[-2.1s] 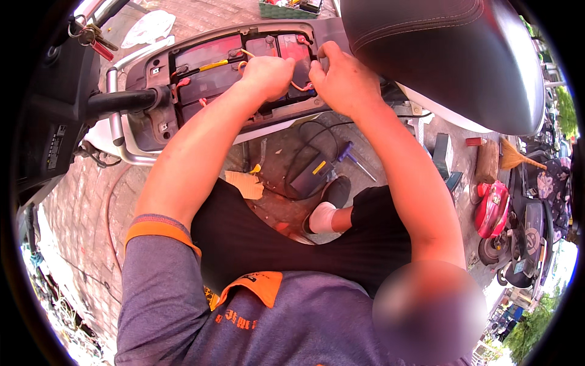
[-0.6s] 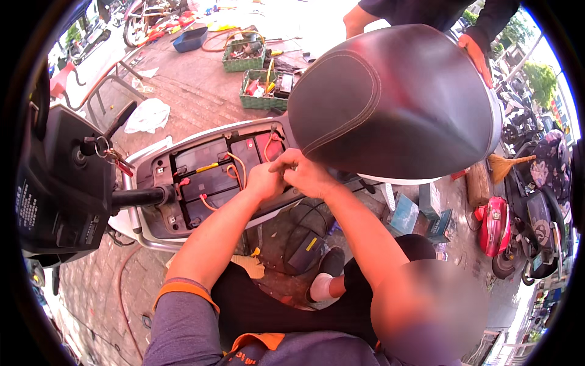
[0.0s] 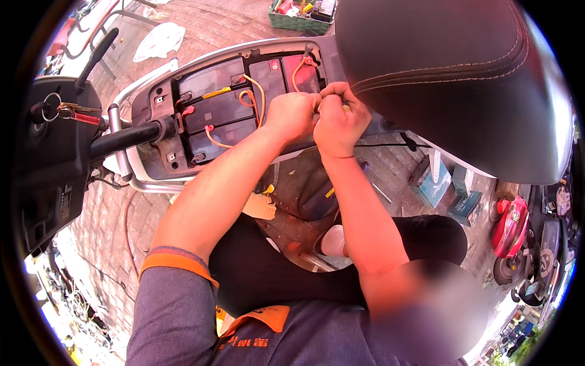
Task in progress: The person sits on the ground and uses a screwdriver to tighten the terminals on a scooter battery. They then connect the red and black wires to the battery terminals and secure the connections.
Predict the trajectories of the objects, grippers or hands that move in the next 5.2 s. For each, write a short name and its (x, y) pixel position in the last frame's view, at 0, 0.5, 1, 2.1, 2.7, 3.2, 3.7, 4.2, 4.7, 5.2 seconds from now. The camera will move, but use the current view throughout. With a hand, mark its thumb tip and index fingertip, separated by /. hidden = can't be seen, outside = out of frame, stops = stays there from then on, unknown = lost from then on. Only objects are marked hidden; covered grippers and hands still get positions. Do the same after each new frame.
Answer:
screwdriver with dark green and yellow handle: (346, 107) (337, 107) (334, 109) (346, 213) (352, 250) (342, 260) (308, 122) (287, 54) hidden hidden
short orange battery wire with red caps: (294, 76) (295, 77) (294, 77) (292, 76) (290, 79) (293, 83) (298, 77) (297, 94) hidden hidden
long orange battery wire with red caps: (262, 114) (262, 114) (262, 114) (262, 114) (262, 114) (262, 114) (259, 126) (254, 128) (260, 124) (258, 130)
left hand: (317, 115)/(314, 111) (315, 115)/(312, 114) (316, 114)/(312, 111) (317, 113)/(316, 107) (308, 109)/(311, 102) (297, 125)/(307, 106) (230, 93)/(241, 85) (230, 84)/(241, 86) (245, 63)/(255, 76) (255, 54)/(263, 64)
right hand: (333, 96)/(323, 94) (317, 103)/(305, 102) (317, 95)/(309, 92) (342, 212)/(345, 204) (348, 250)/(354, 238) (341, 268)/(342, 247) (300, 98)/(304, 96) (282, 65)/(289, 63) (261, 72)/(277, 56) (262, 57)/(265, 57)

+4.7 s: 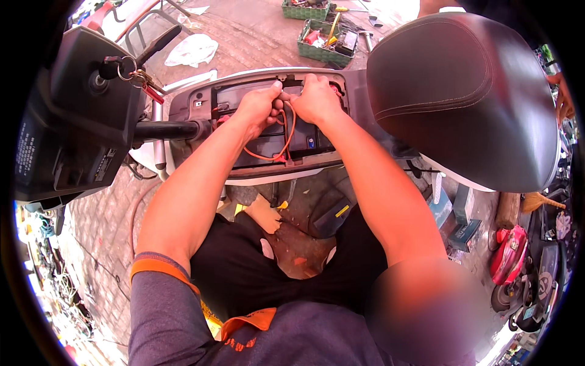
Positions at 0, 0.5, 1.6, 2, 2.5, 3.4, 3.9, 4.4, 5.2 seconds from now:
left hand: (281, 85)/(288, 97) (291, 78)/(297, 88) (314, 80)/(316, 79) (303, 70)/(300, 79) (299, 72)/(295, 84) (297, 83)/(301, 81) (296, 82)/(301, 80) (300, 85)/(300, 82) (301, 89)/(299, 87)
right hand: (293, 95)/(307, 82) (298, 81)/(299, 82) (321, 85)/(321, 86) (309, 81)/(312, 78) (302, 84)/(304, 81) (303, 83)/(307, 84) (303, 84)/(309, 83) (302, 84)/(306, 83) (307, 68)/(317, 65)

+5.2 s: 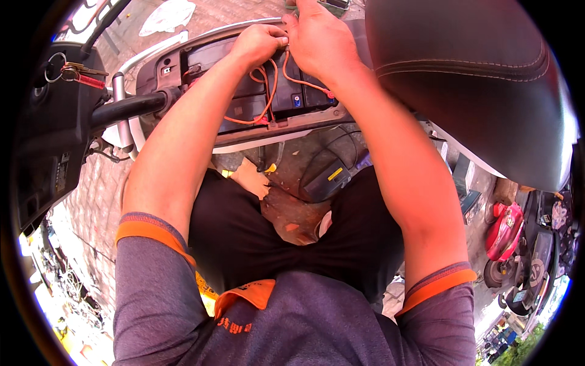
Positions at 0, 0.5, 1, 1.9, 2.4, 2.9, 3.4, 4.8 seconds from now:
left hand: (288, 42)/(286, 40) (288, 40)/(289, 38) (288, 40)/(287, 38) (296, 55)/(281, 52) (292, 50)/(282, 56) (290, 57)/(281, 61) (284, 66)/(281, 65) (281, 40)/(286, 34)
right hand: (292, 16)/(305, 14) (302, 13)/(313, 9) (299, 21)/(308, 8) (303, 17)/(309, 10) (290, 19)/(295, 3) (286, 27)/(285, 3) (284, 24)/(292, 12) (276, 21)/(286, 16)

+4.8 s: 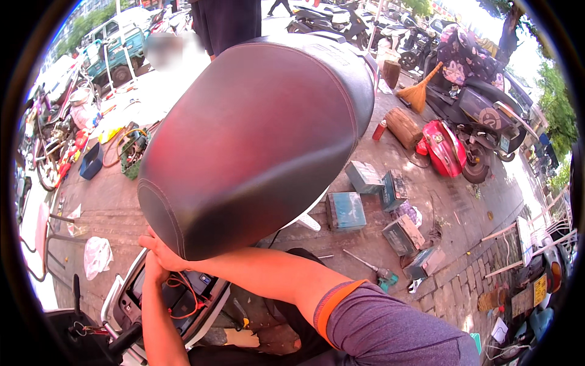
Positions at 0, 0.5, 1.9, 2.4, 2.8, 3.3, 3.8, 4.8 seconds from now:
screwdriver with dark green and yellow handle: hidden hidden hidden hidden hidden (158, 240) (163, 233) (224, 300)
right hand: (154, 248)/(155, 241) (153, 247)/(159, 242) (161, 247)/(160, 238) (157, 254)/(152, 243) (163, 255)/(160, 242) (153, 250)/(146, 250) (152, 235)/(147, 237) (152, 239)/(150, 244)

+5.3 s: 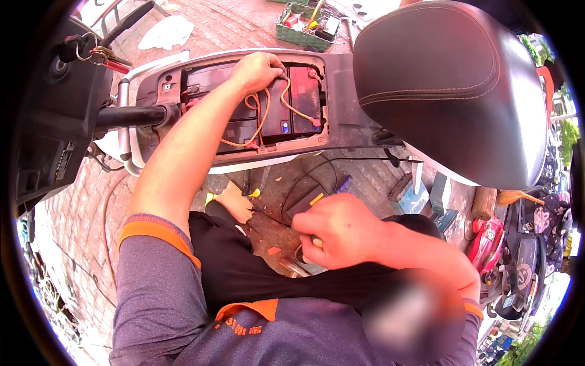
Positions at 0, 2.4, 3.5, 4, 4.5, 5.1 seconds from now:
screwdriver with dark green and yellow handle: (316, 242) (300, 124) (296, 66) (283, 119) (282, 89) (261, 106)
long orange battery wire with red caps: (261, 124) (261, 124) (261, 124) (261, 124) (257, 127) (262, 102)
left hand: (279, 71)/(280, 69) (310, 307)/(297, 294) (279, 302)/(267, 287) (268, 248)/(254, 237) (241, 136)/(233, 129) (266, 179)/(256, 170)
right hand: (304, 236)/(309, 230) (297, 149)/(293, 136) (290, 60)/(291, 51) (286, 128)/(288, 122) (261, 103)/(266, 103) (266, 120)/(266, 106)

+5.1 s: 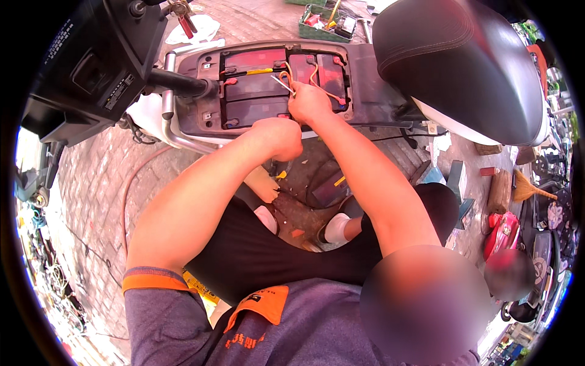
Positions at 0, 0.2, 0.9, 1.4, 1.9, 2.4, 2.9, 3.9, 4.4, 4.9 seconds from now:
screwdriver with dark green and yellow handle: (289, 89) (299, 95) (300, 99) (281, 115) (282, 112) (328, 121) (303, 115) (316, 91) (316, 105) (335, 105)
long orange battery wire with red caps: (291, 82) (298, 123) (295, 119) (288, 94) (287, 92) (296, 103) (293, 117) (304, 117) stops
left hand: (296, 148)/(286, 143) (287, 128)/(281, 127) (278, 76)/(273, 80) (284, 79)/(286, 75) (284, 74)/(278, 68) (287, 70)/(290, 64) (289, 103)/(284, 92) (297, 115)/(286, 109) stops
right hand: (293, 100)/(293, 89) (297, 106)/(294, 87) (298, 107)/(294, 95) (296, 118)/(292, 97) (295, 121)/(291, 99) (331, 129)/(324, 112) (320, 111)/(315, 109) (327, 105)/(328, 101) (320, 118)/(322, 111) (324, 118)/(324, 116)

